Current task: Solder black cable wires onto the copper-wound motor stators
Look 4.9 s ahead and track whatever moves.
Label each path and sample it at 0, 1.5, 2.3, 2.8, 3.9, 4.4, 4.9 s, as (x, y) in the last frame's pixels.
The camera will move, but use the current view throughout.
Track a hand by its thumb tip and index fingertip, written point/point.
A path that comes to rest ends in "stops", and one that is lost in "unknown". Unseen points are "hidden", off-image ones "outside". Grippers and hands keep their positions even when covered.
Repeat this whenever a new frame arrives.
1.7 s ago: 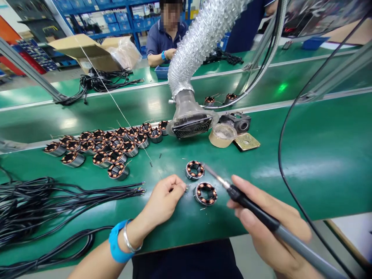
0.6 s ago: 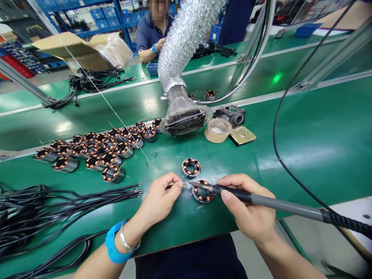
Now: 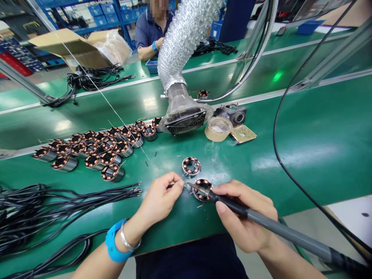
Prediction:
soldering iron: (249, 213) (256, 220) (217, 203) (220, 198) (264, 214) (278, 226) (277, 226)
black cable: (170, 186) (170, 186) (185, 191) (174, 191) stops
right hand: (221, 201)/(217, 194) (227, 201)/(222, 186) (200, 193)/(192, 193) (201, 185)/(195, 184) (234, 205)/(226, 199) (245, 212)/(233, 204) (245, 211)/(234, 205)

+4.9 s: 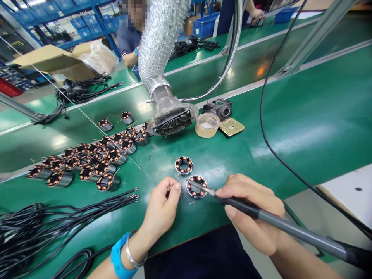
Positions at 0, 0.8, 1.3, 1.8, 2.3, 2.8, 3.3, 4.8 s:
soldering iron: (259, 214) (212, 204) (212, 209) (212, 199) (255, 211) (255, 200) (251, 222) (240, 151)
black cable: (168, 194) (181, 188) (182, 190) (179, 187) (171, 192) stops
right hand: (231, 204)/(219, 199) (196, 189)/(185, 193) (195, 192)/(187, 194) (195, 186)/(189, 184) (225, 197)/(216, 181) (226, 192)/(219, 187) (223, 209)/(213, 202) (224, 140)/(221, 131)

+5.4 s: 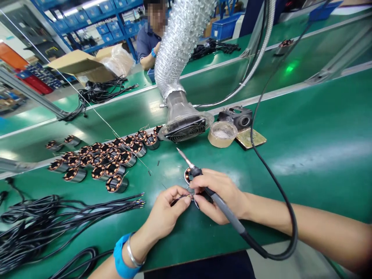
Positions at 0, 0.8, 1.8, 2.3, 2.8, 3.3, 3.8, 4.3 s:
soldering iron: (215, 197) (217, 215) (219, 202) (213, 202) (211, 200) (209, 204) (219, 217) (211, 189)
copper-wound stator: (199, 201) hidden (200, 201) (198, 201) (198, 200) (203, 208) (208, 216) (210, 232)
copper-wound stator: (191, 176) (191, 176) (191, 176) (191, 176) (191, 176) (191, 176) (191, 176) (191, 187)
black cable: (176, 201) (174, 192) (173, 199) (170, 205) (167, 208) (172, 217) (166, 271) (166, 271)
left hand: (192, 197)/(189, 201) (189, 196)/(185, 196) (189, 200)/(191, 212) (190, 202)/(197, 208) (186, 202)/(195, 206) (191, 218)/(195, 210) (170, 180)/(176, 183) (187, 181)/(180, 192)
right hand: (199, 194)/(193, 191) (200, 205)/(192, 206) (203, 204)/(195, 194) (198, 202)/(188, 194) (198, 202)/(187, 195) (198, 197)/(188, 197) (204, 211)/(197, 206) (197, 196)/(190, 182)

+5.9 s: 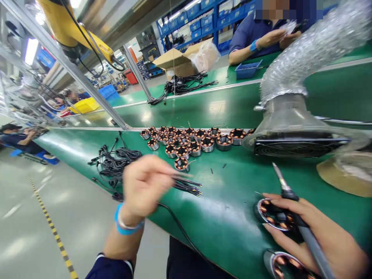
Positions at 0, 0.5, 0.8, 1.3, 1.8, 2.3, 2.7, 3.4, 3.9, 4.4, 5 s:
soldering iron: (303, 229) (343, 250) (326, 232) (319, 229) (298, 235) (304, 222) (295, 224) outside outside (357, 268) outside
copper-wound stator: (276, 215) (298, 219) (295, 213) (295, 213) (285, 212) (276, 210) (278, 208) (281, 204) stops
black cable: (170, 211) (262, 202) (264, 201) (257, 202) (253, 202) (235, 196) (229, 193) (230, 181) stops
left hand: (171, 173)/(170, 173) (256, 197)/(252, 211) (262, 198)/(250, 214) (257, 198)/(251, 215) (251, 190)/(243, 199) (250, 201)/(243, 206) (253, 197)/(245, 204) (243, 185)/(242, 191) stops
right hand: (266, 215)/(268, 200) (286, 215)/(289, 209) (276, 207)/(283, 197) (272, 207)/(277, 196) (268, 212)/(267, 207) (276, 201)/(263, 195) (268, 201)/(256, 197) (330, 213)/(317, 203) (323, 211)/(314, 205) (304, 230)/(289, 215) (317, 233)/(303, 217)

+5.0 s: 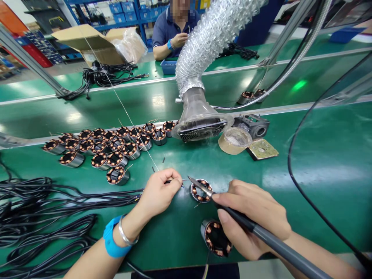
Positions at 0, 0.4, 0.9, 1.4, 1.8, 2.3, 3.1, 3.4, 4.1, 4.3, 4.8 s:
soldering iron: (256, 229) (244, 211) (219, 203) (215, 196) (221, 197) (269, 205) (265, 225) (276, 228) (268, 225) (276, 227) (276, 225)
black cable: (168, 181) (168, 182) (169, 187) (167, 189) (134, 215) (139, 214) (140, 213) stops
left hand: (179, 182)/(179, 187) (180, 181)/(179, 187) (186, 183)/(181, 193) (182, 183)/(178, 191) (183, 183)/(179, 192) (184, 183)/(181, 193) stops
right hand: (223, 208)/(213, 202) (217, 191)/(210, 177) (199, 187)/(189, 187) (198, 186)/(190, 183) (205, 186)/(195, 182) (237, 194)/(227, 186) (236, 212)/(224, 204) (242, 212)/(232, 204) (237, 211)/(226, 205) (242, 212)/(233, 203) (243, 209)/(234, 200)

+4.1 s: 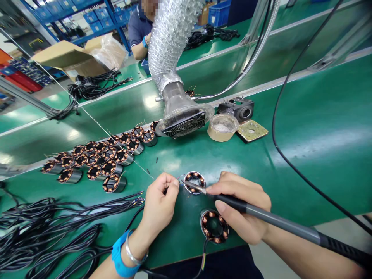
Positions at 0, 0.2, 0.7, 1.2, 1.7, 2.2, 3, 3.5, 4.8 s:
soldering iron: (248, 208) (256, 208) (255, 207) (258, 199) (206, 198) (206, 200) (206, 190) (208, 194) (253, 196)
right hand: (221, 199)/(209, 195) (227, 199)/(215, 193) (227, 196)/(215, 189) (226, 187)/(222, 162) (188, 185)/(178, 188) (191, 185)/(178, 189) (193, 179)/(181, 175) (194, 180)/(183, 179) (224, 193)/(215, 188)

